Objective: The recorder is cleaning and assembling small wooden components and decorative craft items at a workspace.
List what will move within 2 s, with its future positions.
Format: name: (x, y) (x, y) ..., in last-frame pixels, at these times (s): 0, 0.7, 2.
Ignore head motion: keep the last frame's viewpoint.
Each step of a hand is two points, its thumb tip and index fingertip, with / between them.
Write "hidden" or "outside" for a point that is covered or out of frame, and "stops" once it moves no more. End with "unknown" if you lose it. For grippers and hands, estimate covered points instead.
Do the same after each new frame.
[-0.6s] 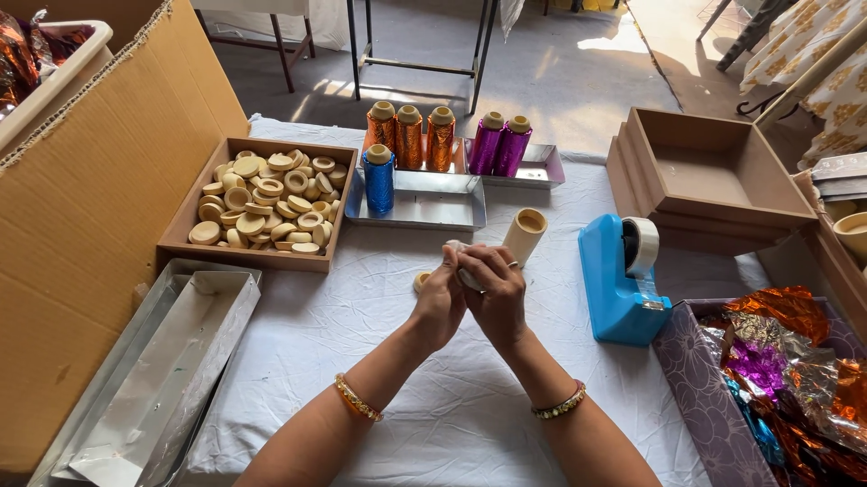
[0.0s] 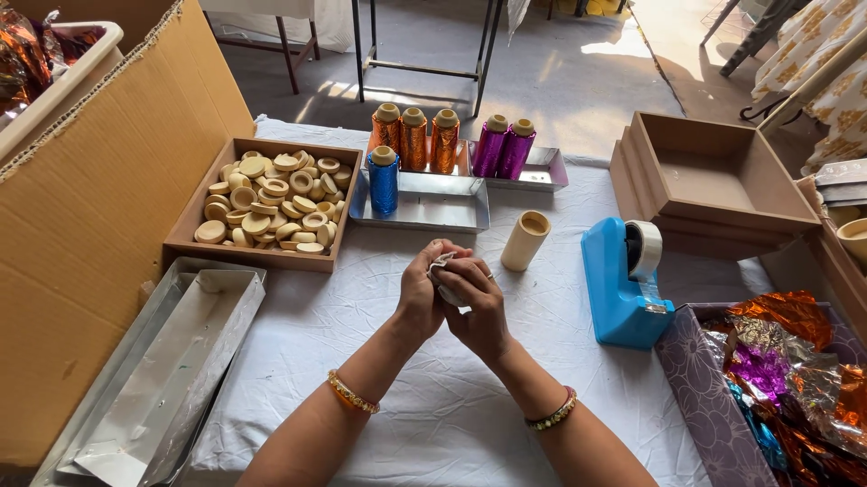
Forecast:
left hand: (434, 244)/(448, 255) (438, 262)/(421, 196) (423, 245)/(442, 208)
right hand: (437, 289)/(434, 269) (452, 273)/(443, 272) (443, 271)/(442, 253)

